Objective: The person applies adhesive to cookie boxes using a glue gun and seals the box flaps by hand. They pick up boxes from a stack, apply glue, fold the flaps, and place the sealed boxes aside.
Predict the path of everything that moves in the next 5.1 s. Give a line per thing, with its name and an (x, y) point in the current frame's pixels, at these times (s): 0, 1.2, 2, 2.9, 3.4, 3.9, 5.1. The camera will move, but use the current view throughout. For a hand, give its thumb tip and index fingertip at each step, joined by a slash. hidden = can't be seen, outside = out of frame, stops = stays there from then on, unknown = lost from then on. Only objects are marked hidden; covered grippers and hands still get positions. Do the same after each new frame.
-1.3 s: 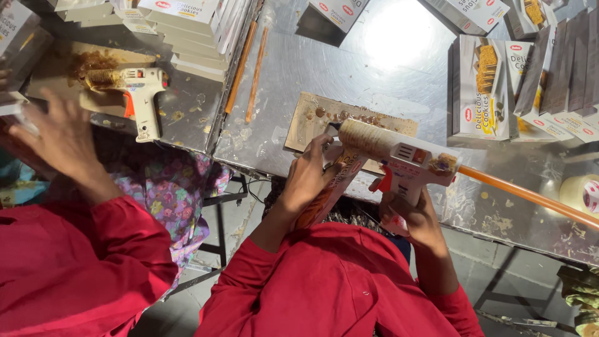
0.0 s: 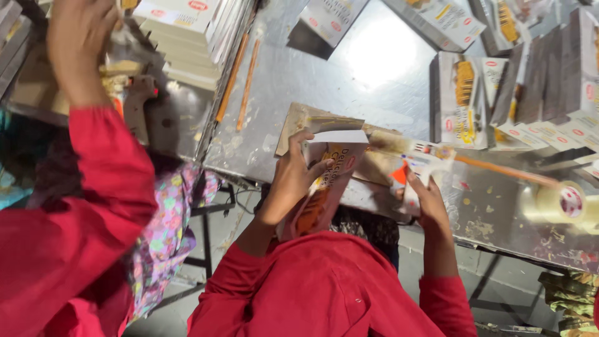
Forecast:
white hot glue gun with orange trigger: (421, 161) (415, 166) (415, 166) (415, 166) (415, 166) (415, 166) (409, 157)
white printed cookie box: (325, 183) (353, 210) (347, 193) (474, 92) stops
white printed cookie box: (180, 12) (180, 12) (180, 12) outside (284, 90) (333, 212) (303, 182)
left hand: (330, 163)/(307, 135) (342, 166)/(339, 134) (329, 152)/(309, 115) (172, 52)/(164, 25) (263, 74)/(270, 61) (291, 182)/(290, 159) (304, 176)/(264, 149)
right hand: (409, 176)/(408, 172) (378, 176)/(365, 152) (359, 201)/(375, 170) (426, 120)/(444, 96) (332, 162)/(358, 109) (362, 188)/(376, 151) (403, 186)/(411, 175)

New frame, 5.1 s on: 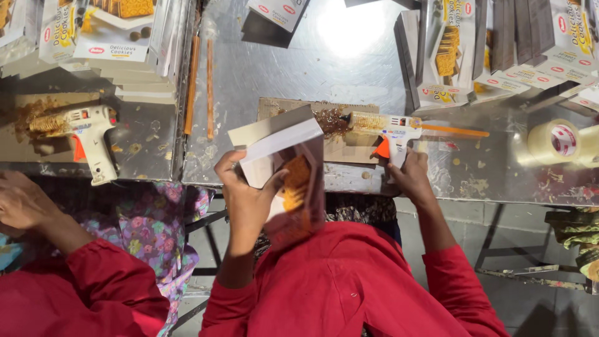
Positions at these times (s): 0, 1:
white hot glue gun with orange trigger: (395, 131) (376, 148)
white printed cookie box: (287, 178) (304, 190)
left hand: (287, 172)/(242, 152) (305, 165)/(284, 136)
right hand: (393, 162)/(399, 149) (365, 190)/(360, 164)

